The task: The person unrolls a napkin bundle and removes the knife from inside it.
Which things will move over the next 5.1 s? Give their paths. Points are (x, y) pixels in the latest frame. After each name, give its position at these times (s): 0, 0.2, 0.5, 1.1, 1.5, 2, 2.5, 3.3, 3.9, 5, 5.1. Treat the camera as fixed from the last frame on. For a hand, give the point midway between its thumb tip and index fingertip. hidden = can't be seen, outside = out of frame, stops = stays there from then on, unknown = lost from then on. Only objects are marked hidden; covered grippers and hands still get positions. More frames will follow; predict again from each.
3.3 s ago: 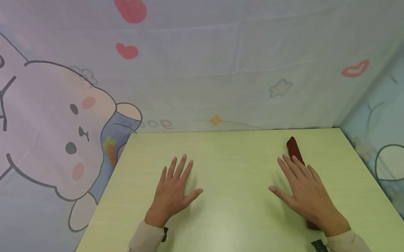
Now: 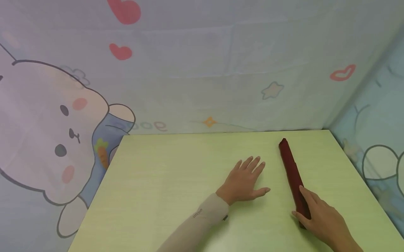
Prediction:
dark red cloth napkin: (295, 182) (295, 182) (295, 182) (295, 182) (297, 183) (297, 182) (297, 182) (296, 182) (299, 191) (302, 195) (303, 194)
left hand: (260, 173) (268, 174) (278, 175) unknown
right hand: (288, 195) (289, 199) (290, 200) (291, 201) (292, 200) (291, 200) (292, 202) (299, 202) (309, 202) stops

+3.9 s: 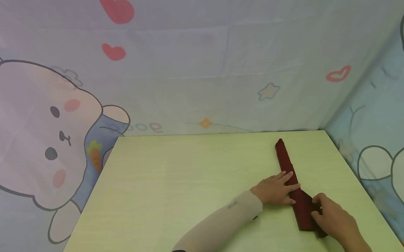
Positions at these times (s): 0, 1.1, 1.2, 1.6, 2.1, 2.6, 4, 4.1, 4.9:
dark red cloth napkin: (295, 193) (298, 196) (300, 196) (304, 200) (305, 201) (301, 199) (296, 198) (295, 198) (286, 197)

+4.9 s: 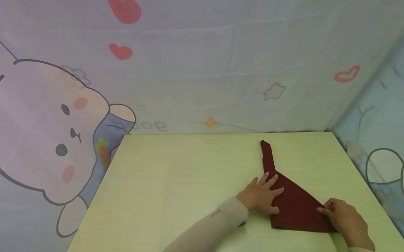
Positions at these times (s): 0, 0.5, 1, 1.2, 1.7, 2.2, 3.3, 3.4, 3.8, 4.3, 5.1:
dark red cloth napkin: (290, 198) (292, 198) (289, 198) (289, 198) (287, 198) (285, 197) (282, 196) (281, 196) (280, 195) (278, 195) (276, 194)

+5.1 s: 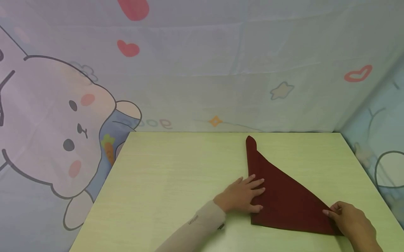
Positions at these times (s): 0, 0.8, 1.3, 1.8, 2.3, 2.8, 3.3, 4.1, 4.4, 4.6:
dark red cloth napkin: (281, 195) (277, 194) (277, 194) (276, 194) (275, 193) (274, 193) (270, 192) stops
left hand: (258, 194) (251, 193) (257, 194) (254, 193) (251, 193) (247, 192) (237, 190) (243, 192) (239, 190) (238, 190)

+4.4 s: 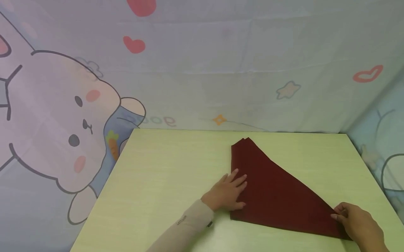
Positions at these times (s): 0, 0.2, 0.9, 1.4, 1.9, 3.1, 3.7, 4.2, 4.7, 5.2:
dark red cloth napkin: (272, 193) (271, 192) (269, 192) (267, 191) (267, 192) (265, 191) stops
silver table knife: hidden hidden hidden hidden hidden (221, 156) (213, 157) stops
left hand: (242, 190) (241, 189) (235, 188) (228, 187) (235, 188) (226, 186) (217, 183) stops

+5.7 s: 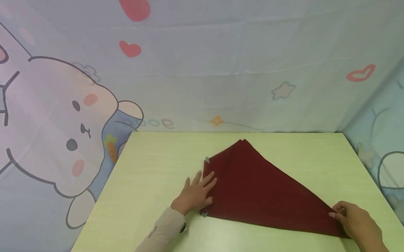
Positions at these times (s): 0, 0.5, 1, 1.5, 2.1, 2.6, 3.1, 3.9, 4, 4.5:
silver table knife: (207, 160) (205, 161) (203, 162) (201, 164) (200, 165) (199, 165) (198, 164) (192, 169) stops

